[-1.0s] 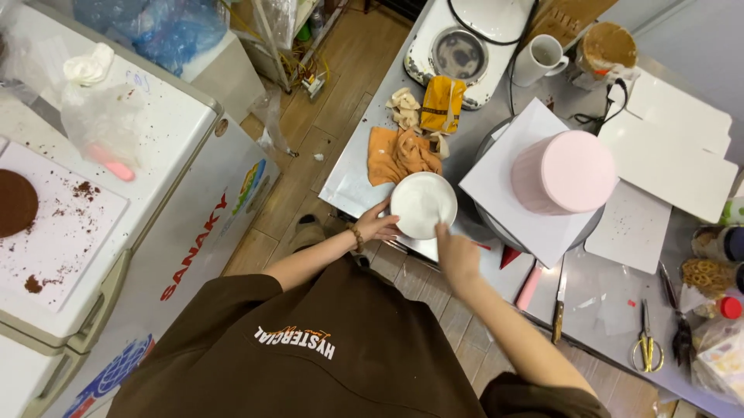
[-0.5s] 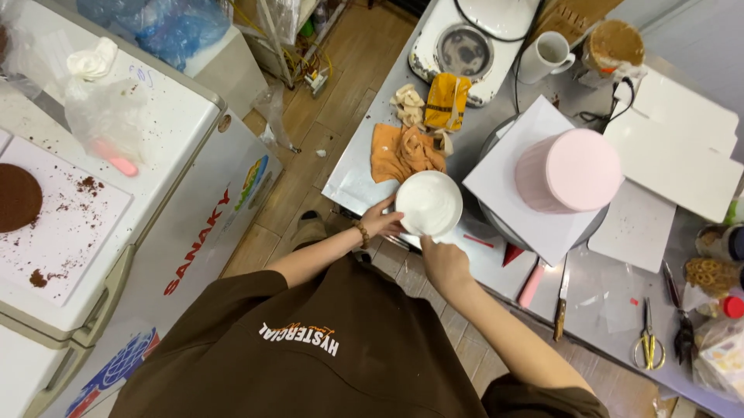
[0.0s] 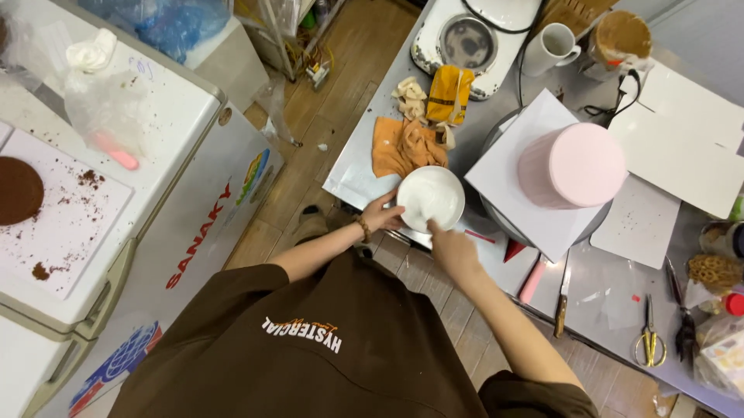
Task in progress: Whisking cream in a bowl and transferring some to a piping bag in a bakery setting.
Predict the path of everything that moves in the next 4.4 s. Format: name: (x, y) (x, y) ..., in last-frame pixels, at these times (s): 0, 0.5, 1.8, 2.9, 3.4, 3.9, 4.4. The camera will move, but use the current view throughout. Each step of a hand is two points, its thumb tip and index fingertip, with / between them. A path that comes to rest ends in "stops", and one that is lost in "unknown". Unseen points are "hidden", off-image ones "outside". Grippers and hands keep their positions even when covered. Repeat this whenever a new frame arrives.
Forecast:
metal whisk with dark handle: (428, 221) (446, 207) (434, 237) (460, 228) (462, 204) (438, 212) (453, 206)
white bowl of cream: (431, 200) (430, 199) (418, 200) (421, 208) (422, 208) (414, 214) (414, 202)
left hand: (403, 210)/(399, 190) (403, 208)/(398, 188) (389, 207)/(386, 189) (393, 201)/(398, 176) (396, 195)/(404, 176) (391, 195)/(399, 177) (389, 191)/(397, 174)
right hand: (439, 244)/(436, 224) (449, 239)/(443, 219) (440, 239)/(441, 242) (470, 224)/(466, 226) (466, 212)/(461, 214) (437, 214)/(441, 217) (455, 211)/(458, 217)

